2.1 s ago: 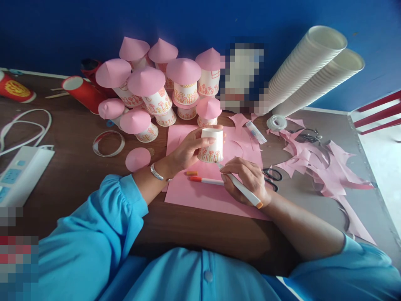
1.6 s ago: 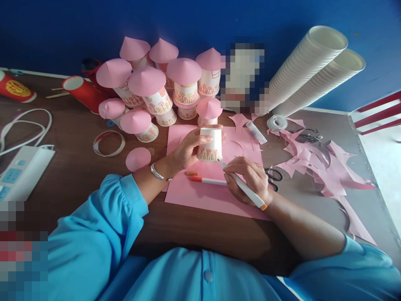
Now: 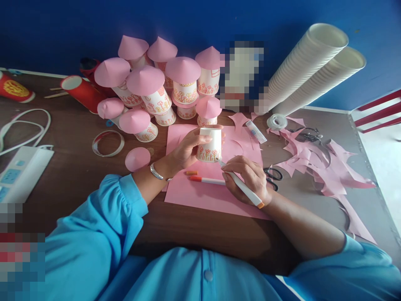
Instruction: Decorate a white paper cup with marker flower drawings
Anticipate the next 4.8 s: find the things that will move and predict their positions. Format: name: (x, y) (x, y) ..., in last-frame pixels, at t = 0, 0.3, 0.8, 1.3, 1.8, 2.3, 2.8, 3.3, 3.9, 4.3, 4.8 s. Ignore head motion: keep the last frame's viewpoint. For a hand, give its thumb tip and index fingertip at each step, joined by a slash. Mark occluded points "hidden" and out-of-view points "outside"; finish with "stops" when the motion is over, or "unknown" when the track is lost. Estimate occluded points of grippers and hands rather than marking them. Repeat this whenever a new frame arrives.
left hand: (210, 138)/(224, 129) (210, 138)/(224, 128) (209, 137)/(224, 129) (212, 139)/(224, 129) (211, 140)/(223, 131) (208, 135)/(221, 125) (223, 141)/(221, 126) (211, 137)/(219, 129) (215, 139)/(221, 132) stops
right hand: (226, 171)/(221, 171) (225, 171)/(220, 173) (225, 174)/(222, 176) (223, 174)/(220, 175) (223, 174)/(219, 176) (224, 179)/(220, 179) (224, 180)/(220, 179) (224, 176)/(220, 175) (223, 173)/(218, 172) (221, 172)/(218, 173) (225, 172)/(220, 174)

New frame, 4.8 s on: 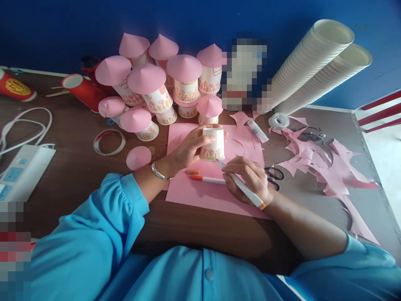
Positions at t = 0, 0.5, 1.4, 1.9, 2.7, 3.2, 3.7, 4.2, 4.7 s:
left hand: (217, 138)/(223, 130) (216, 137)/(223, 129) (215, 138)/(222, 131) (214, 137)/(222, 131) (210, 137)/(222, 128) stops

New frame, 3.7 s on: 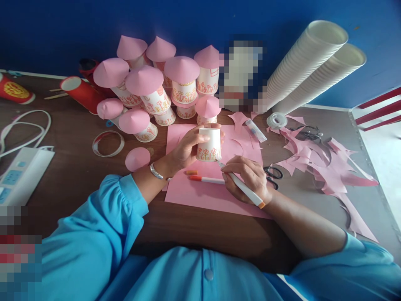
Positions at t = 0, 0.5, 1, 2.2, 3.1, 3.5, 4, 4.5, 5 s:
white marker with orange end: (243, 186) (241, 184) (242, 189) (240, 188) (238, 188) (240, 190) (231, 194) (230, 194) (234, 192)
left hand: (208, 137)/(220, 129) (207, 137)/(220, 129) (208, 136)/(219, 129) (210, 139)/(222, 127) (211, 139)/(220, 126) (211, 139)/(222, 126) (213, 138)/(223, 129) (227, 153)/(226, 137) (229, 149)/(215, 143)
right hand: (226, 171)/(222, 173) (225, 168)/(222, 172) (226, 174)/(221, 176) (224, 173)/(219, 175) (222, 173)/(215, 171) (224, 175)/(218, 175) (215, 189)/(210, 190) (214, 189)/(211, 189) (217, 184)/(213, 184)

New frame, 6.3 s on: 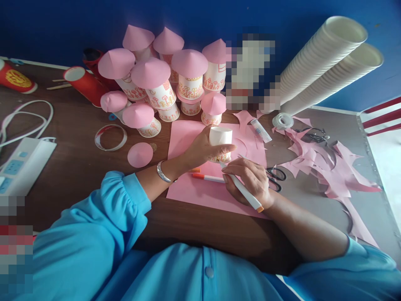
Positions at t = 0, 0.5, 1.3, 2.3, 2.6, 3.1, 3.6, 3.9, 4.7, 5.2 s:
left hand: (243, 148)/(220, 147) (243, 148)/(219, 146) (243, 149)/(219, 146) (243, 151)/(219, 145) (240, 148)/(221, 142) (214, 132)/(223, 128) (217, 134)/(222, 131) (216, 134)/(224, 130) (230, 141)/(225, 132) (230, 137)/(227, 127)

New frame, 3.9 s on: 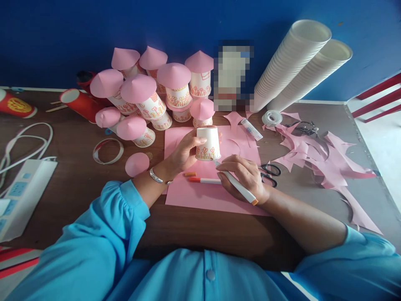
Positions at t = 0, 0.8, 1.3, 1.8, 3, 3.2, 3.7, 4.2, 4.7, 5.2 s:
white marker with orange end: (237, 185) (235, 185) (239, 187) (237, 185) (239, 185) (239, 184) (237, 185) (237, 185) (240, 180) (236, 158)
left hand: (206, 138)/(214, 134) (218, 144)/(215, 136) (217, 140)/(216, 131) (216, 140)/(220, 131) (212, 139)/(218, 127) (209, 140)/(219, 129) (211, 141)/(220, 127) (211, 140)/(221, 129) (207, 138)/(217, 130) (208, 140)/(214, 128)
right hand: (221, 170)/(216, 171) (219, 171)/(215, 171) (221, 172)/(216, 172) (220, 169)/(216, 171) (222, 170)/(218, 172) (222, 170)/(218, 171) (219, 170)/(216, 172) (220, 170)/(216, 171) (224, 174)/(219, 166) (213, 167)/(226, 141)

